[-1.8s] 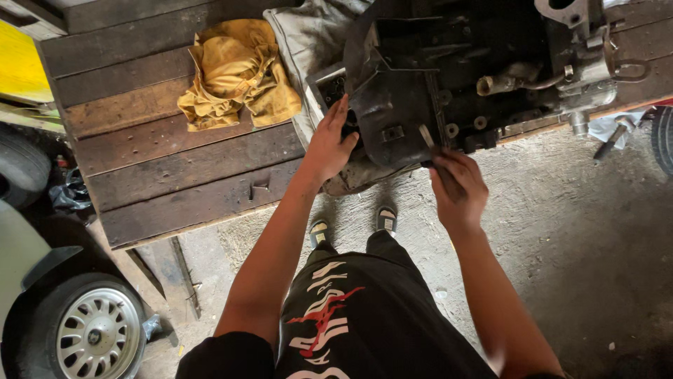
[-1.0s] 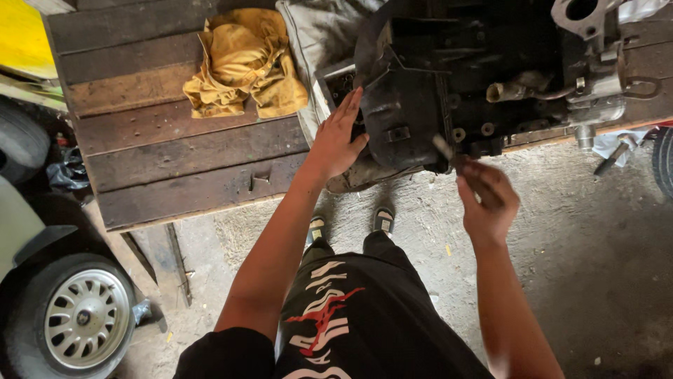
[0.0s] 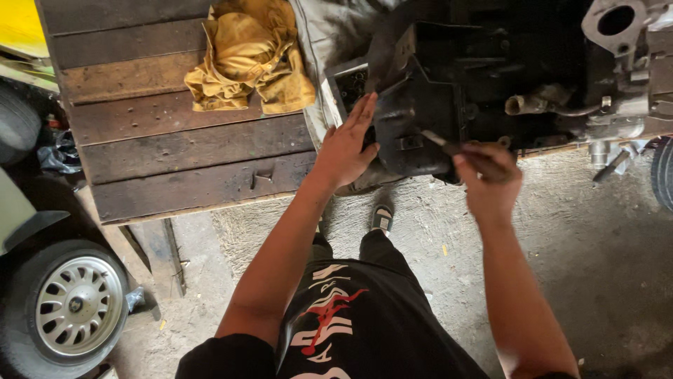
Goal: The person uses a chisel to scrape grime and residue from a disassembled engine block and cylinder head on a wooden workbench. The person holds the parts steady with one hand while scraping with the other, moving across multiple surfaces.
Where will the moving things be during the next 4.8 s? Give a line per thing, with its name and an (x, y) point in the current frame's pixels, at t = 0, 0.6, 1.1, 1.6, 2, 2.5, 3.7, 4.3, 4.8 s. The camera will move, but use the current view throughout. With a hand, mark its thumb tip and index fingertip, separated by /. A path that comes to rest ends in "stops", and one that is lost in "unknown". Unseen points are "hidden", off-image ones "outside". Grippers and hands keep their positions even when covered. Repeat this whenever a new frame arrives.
wooden-handled chisel: (463, 154) (466, 144) (452, 190) (441, 217) (514, 197) (546, 146) (527, 92) (514, 89) (529, 92)
left hand: (378, 149)/(374, 91) (375, 150)/(374, 92) (367, 153)/(372, 95) (369, 155)/(373, 97) (369, 155)/(361, 105) (380, 141)/(348, 97) (386, 146)/(361, 99) (378, 148)/(359, 100) (377, 149)/(355, 100)
right hand: (457, 159)/(466, 150) (460, 149)/(474, 140) (448, 196)/(457, 193) (430, 223)/(439, 219) (511, 203)/(526, 198) (537, 149)/(555, 142) (514, 91)/(521, 91) (502, 89)/(510, 89) (516, 89)/(525, 89)

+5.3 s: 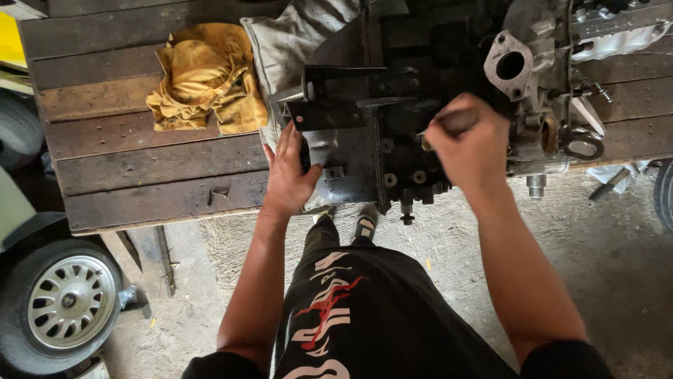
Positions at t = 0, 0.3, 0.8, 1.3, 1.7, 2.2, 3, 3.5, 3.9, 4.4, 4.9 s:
wooden-handled chisel: (445, 125) (445, 107) (463, 119) (440, 155) (454, 147) (435, 158) (414, 160) (465, 125) outside outside outside
left hand: (317, 168)/(296, 121) (315, 168)/(293, 116) (314, 167)/(292, 119) (316, 167)/(294, 120) (317, 165)/(293, 120) (316, 166)/(293, 123) (309, 168)/(277, 126) (320, 153)/(283, 110) (347, 129)/(312, 63) (316, 74)/(315, 56) (313, 64)/(318, 49)
right hand: (433, 123)/(439, 123) (436, 102)/(434, 107) (459, 114)/(461, 113) (430, 156)/(436, 152) (445, 151)/(450, 143) (425, 165)/(431, 158) (405, 172)/(406, 165) (454, 131)/(457, 121) outside outside outside

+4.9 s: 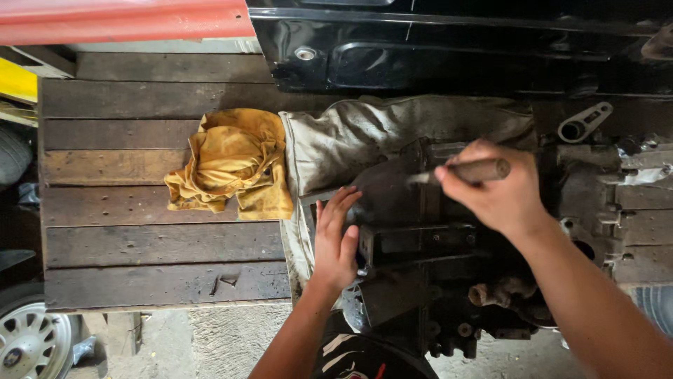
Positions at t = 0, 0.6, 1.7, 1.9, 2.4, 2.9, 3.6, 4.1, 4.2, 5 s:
wooden-handled chisel: (457, 174) (457, 193) (462, 215) (462, 179) (453, 173) (416, 156) (431, 149) (435, 134) (434, 135) (439, 160)
right hand: (440, 170)/(453, 174) (439, 203)/(443, 195) (451, 228)/(455, 224) (448, 191)/(460, 185) (438, 182)/(440, 168) (398, 166)/(421, 164) (409, 149)/(434, 154) (415, 131)/(436, 136) (411, 133)/(432, 132) (414, 163)/(437, 164)

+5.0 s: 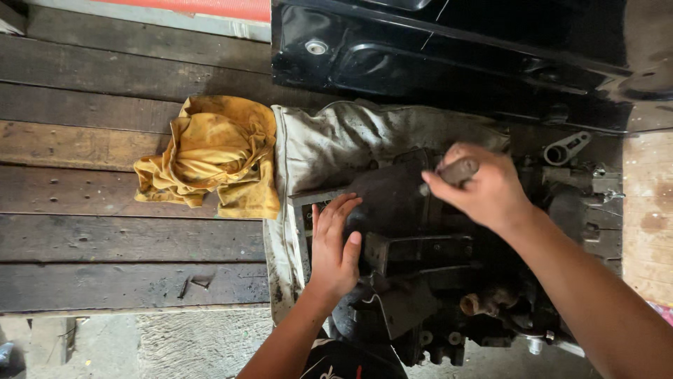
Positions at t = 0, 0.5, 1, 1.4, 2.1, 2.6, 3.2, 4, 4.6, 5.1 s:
wooden-handled chisel: (448, 177) (450, 169) (454, 177) (453, 183) (461, 136) (428, 120) (444, 188) (450, 219) (453, 203) (446, 226)
left hand: (358, 231)/(358, 201) (357, 230)/(354, 199) (357, 230)/(353, 198) (357, 230)/(352, 198) (358, 230)/(355, 197) (357, 232)/(355, 198) (351, 231)/(341, 192) (352, 234)/(333, 200) (353, 235)/(339, 202) (346, 228)/(337, 196)
right hand: (423, 177)/(447, 180) (427, 170)/(442, 171) (441, 180)/(448, 172) (440, 192)/(450, 185) (448, 149)/(456, 130) (414, 133)/(420, 117) (434, 205)/(440, 189) (445, 236)/(445, 227) (449, 221)/(450, 212) (442, 244)/(440, 234)

